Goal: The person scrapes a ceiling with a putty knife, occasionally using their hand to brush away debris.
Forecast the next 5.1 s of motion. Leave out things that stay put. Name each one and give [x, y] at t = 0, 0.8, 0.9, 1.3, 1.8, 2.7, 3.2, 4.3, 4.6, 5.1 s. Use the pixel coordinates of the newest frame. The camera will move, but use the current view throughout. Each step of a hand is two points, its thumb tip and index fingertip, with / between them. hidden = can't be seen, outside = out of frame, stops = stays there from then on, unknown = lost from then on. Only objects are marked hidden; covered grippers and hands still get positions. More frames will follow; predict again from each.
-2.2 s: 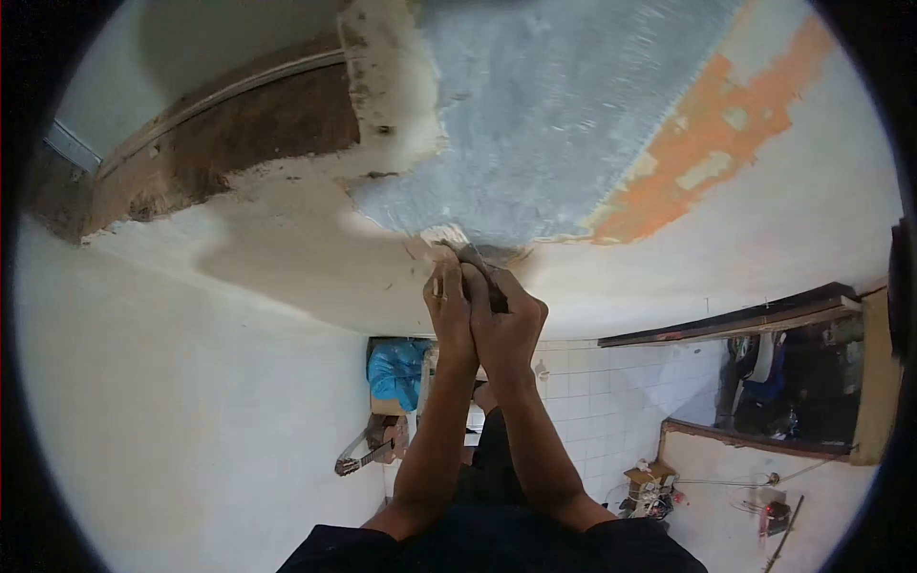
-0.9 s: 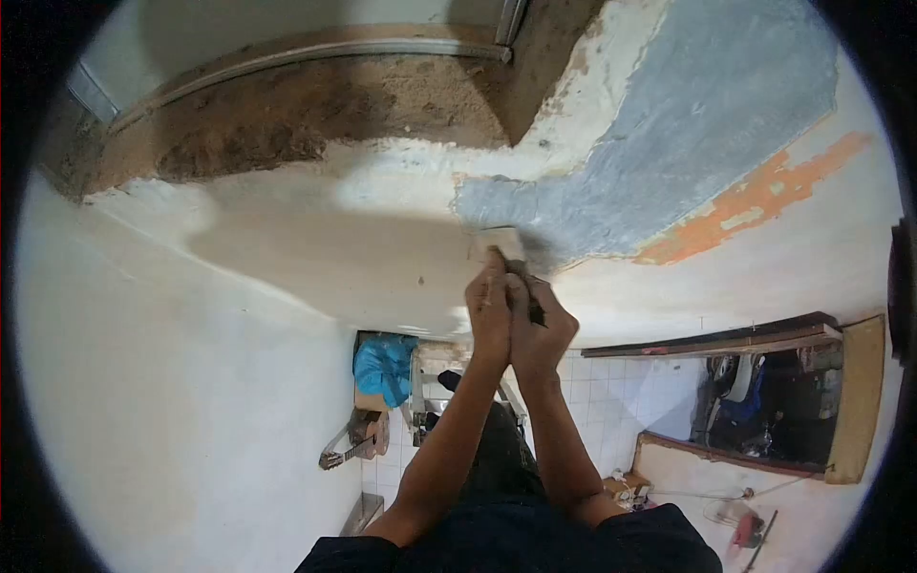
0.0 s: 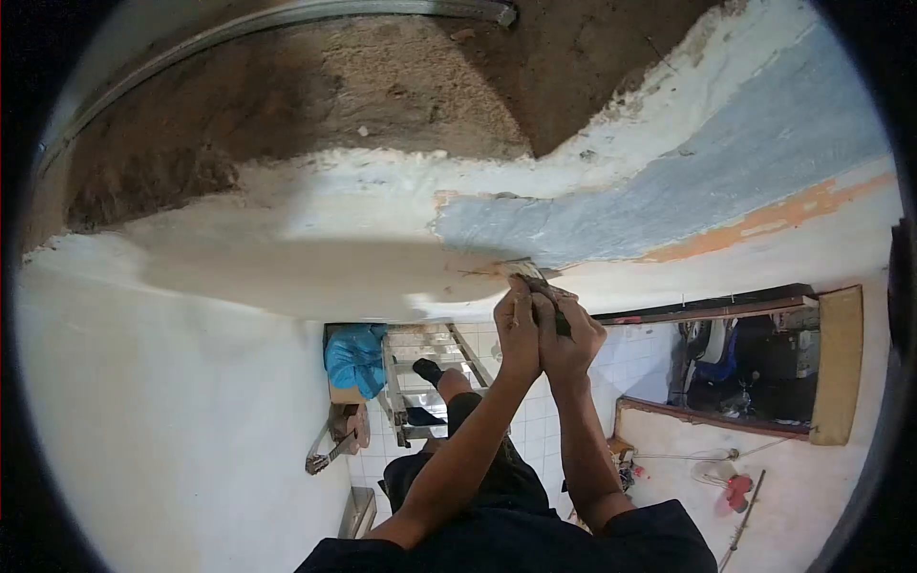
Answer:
putty knife with dark handle: [543, 292] [558, 294] [559, 293] [531, 288] [565, 311] [560, 300] [515, 291] [485, 283] [502, 304] [474, 291]
left hand: [520, 283]/[548, 297] [533, 283]/[568, 307] [535, 284]/[568, 310] [498, 273]/[532, 288] [543, 298]/[570, 318] [537, 286]/[566, 309] [482, 277]/[525, 289] [446, 271]/[496, 291] [467, 281]/[503, 303] [433, 269]/[476, 304]
right hand: [544, 296]/[546, 299] [562, 304]/[566, 307] [561, 306]/[566, 307] [531, 292]/[537, 291] [563, 319]/[567, 314] [559, 310]/[563, 308] [515, 296]/[526, 302] [491, 291]/[500, 287] [498, 307]/[501, 308] [472, 293]/[479, 295]

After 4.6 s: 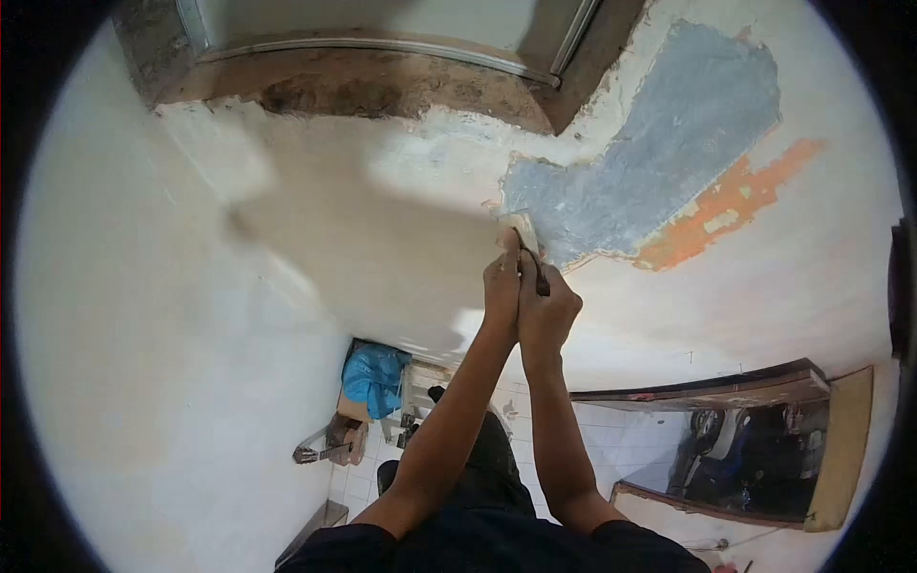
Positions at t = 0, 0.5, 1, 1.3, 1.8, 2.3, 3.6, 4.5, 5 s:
putty knife with dark handle: [533, 259] [517, 241] [531, 257] [523, 234] [522, 238] [531, 255] [523, 234] [508, 227] [514, 236]
left hand: [514, 232]/[534, 260] [495, 217]/[516, 249] [509, 232]/[536, 253] [497, 209]/[526, 234] [497, 216]/[522, 247] [502, 227]/[529, 260] [491, 208]/[515, 243] [476, 198]/[503, 237] [491, 212]/[508, 238]
right hand: [530, 260]/[532, 269] [515, 241]/[519, 252] [527, 260]/[529, 263] [522, 238]/[529, 223] [521, 243]/[526, 245] [527, 263]/[530, 260] [520, 235]/[522, 235] [501, 226]/[507, 242] [511, 236]/[514, 253]

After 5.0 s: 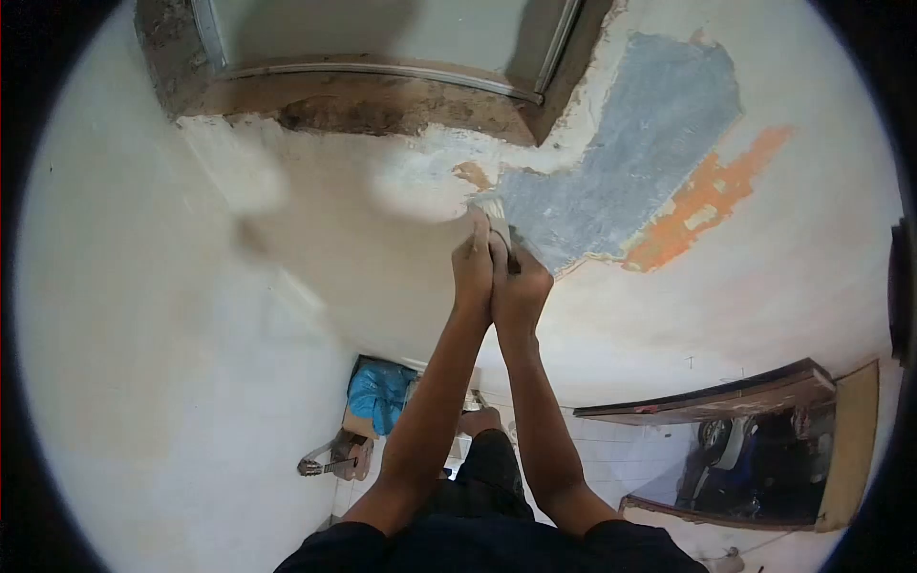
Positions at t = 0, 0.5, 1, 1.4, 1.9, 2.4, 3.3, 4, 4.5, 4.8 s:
putty knife with dark handle: [506, 241] [504, 225] [501, 230] [475, 203] [510, 267] [503, 288] [480, 282] [513, 261] [510, 239] [515, 243]
left hand: [484, 219]/[500, 243] [485, 216]/[501, 224] [485, 225]/[504, 239] [452, 204]/[473, 206] [492, 252]/[507, 260] [491, 264]/[505, 282] [465, 253]/[479, 268] [493, 245]/[514, 261] [495, 220]/[512, 240] [498, 227]/[517, 235]
right hand: [502, 240]/[506, 257] [502, 225]/[507, 214] [500, 235]/[502, 236] [474, 217]/[483, 216] [505, 267]/[508, 260] [509, 278]/[506, 285] [488, 282]/[488, 267] [511, 260]/[514, 253] [511, 233]/[512, 236] [515, 232]/[517, 235]

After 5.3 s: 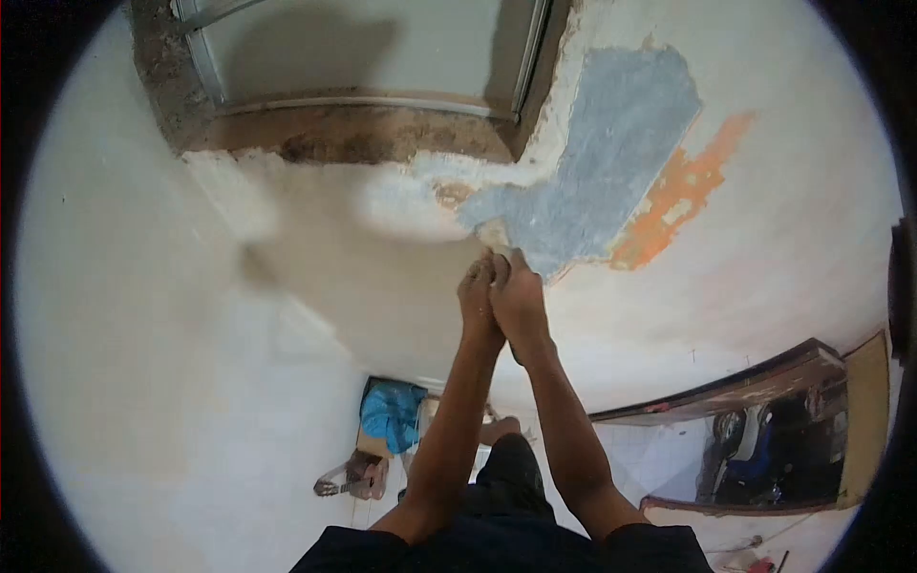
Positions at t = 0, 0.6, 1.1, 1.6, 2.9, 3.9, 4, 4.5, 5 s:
putty knife with dark handle: [506, 275] [476, 261] [476, 283] [470, 276] [468, 294] [473, 268] [474, 289] [474, 319] [490, 274]
left hand: [496, 260]/[504, 264] [482, 264]/[473, 244] [465, 259]/[477, 267] [455, 241]/[466, 257] [455, 263]/[461, 277] [455, 231]/[467, 252] [456, 249]/[466, 271] [459, 277]/[465, 292] [466, 246]/[481, 256]
right hand: [499, 264]/[505, 252] [473, 249]/[480, 244] [472, 261]/[476, 254] [469, 245]/[471, 245] [465, 266]/[468, 263] [473, 246]/[473, 251] [474, 260]/[473, 264] [473, 281]/[471, 283] [477, 252]/[482, 244]

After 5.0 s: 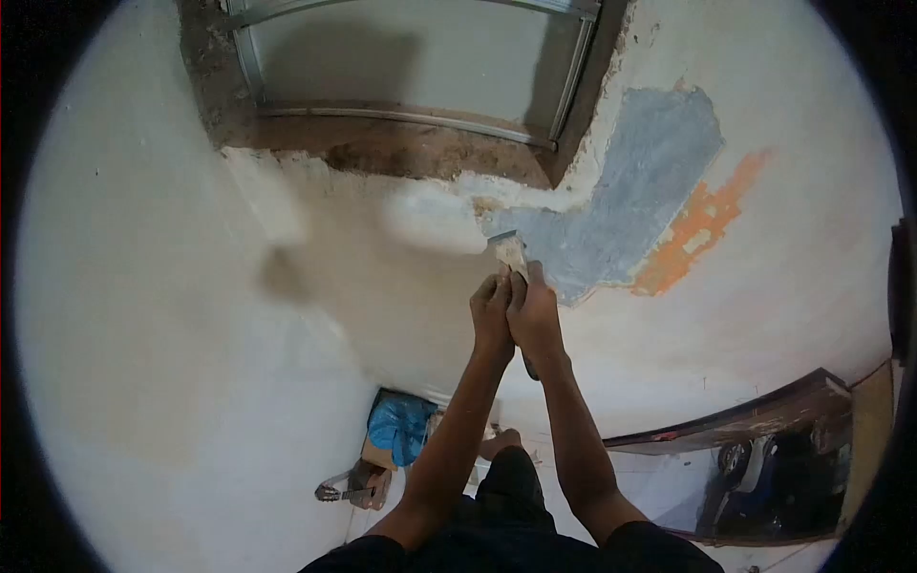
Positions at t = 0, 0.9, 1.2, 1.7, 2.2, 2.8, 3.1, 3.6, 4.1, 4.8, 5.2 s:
putty knife with dark handle: [521, 292] [499, 292] [494, 267] [476, 272] [466, 306] [474, 276] [479, 271] [475, 314] [476, 266] [498, 271] [509, 271]
left hand: [500, 264]/[514, 274] [477, 277]/[493, 280] [480, 249]/[490, 255] [459, 236]/[474, 253] [457, 270]/[460, 288] [469, 243]/[466, 252] [475, 230]/[476, 246] [468, 273]/[465, 292] [471, 241]/[470, 251] [491, 239]/[492, 245] [504, 244]/[506, 258]
right hand: [512, 270]/[516, 263] [495, 271]/[500, 269] [494, 245]/[502, 225] [479, 245]/[483, 236] [469, 272]/[469, 277] [479, 246]/[471, 250] [485, 244]/[481, 245] [483, 273]/[480, 274] [475, 230]/[479, 233] [506, 243]/[503, 248] [522, 239]/[509, 240]

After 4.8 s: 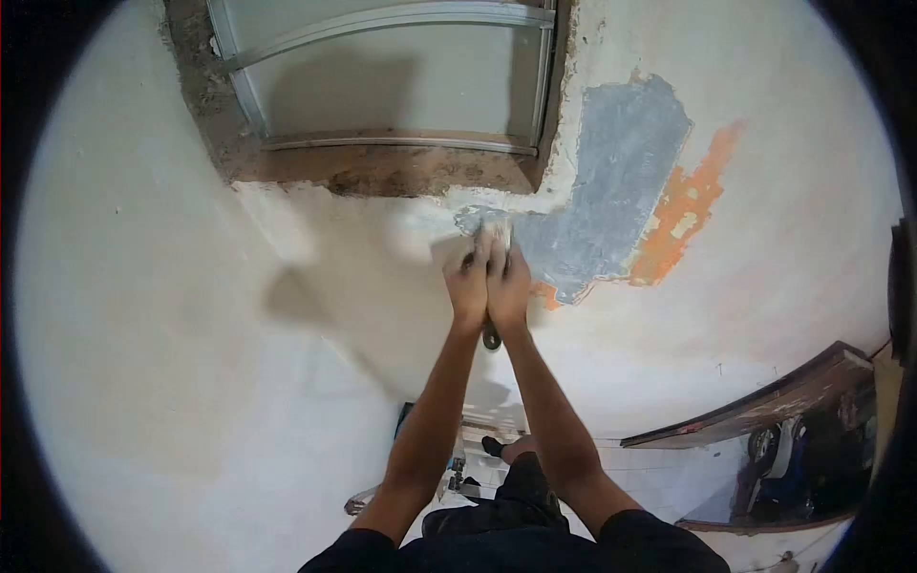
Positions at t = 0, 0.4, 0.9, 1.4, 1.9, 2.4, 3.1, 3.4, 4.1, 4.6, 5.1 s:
putty knife with dark handle: [494, 275] [504, 274] [514, 309] [450, 376] [468, 438] [514, 430] [513, 400] [577, 368] [592, 319] stops
left hand: [484, 246]/[487, 252] [497, 249]/[501, 262] [500, 278]/[505, 295] [430, 356]/[440, 365] [442, 429]/[451, 438] [417, 460]/[407, 465] [393, 485]/[389, 483] [425, 458]/[422, 456] [562, 314]/[569, 315] [565, 307]/[576, 307] [563, 306]/[576, 305]
right hand: [498, 248]/[497, 253] [511, 243]/[501, 245] [515, 278]/[515, 276] [447, 370]/[449, 363] [466, 443]/[472, 449] [508, 434]/[510, 434] [514, 416]/[517, 405] [573, 370]/[569, 367] [584, 311]/[591, 309] [578, 311]/[587, 314] [577, 311]/[586, 315]

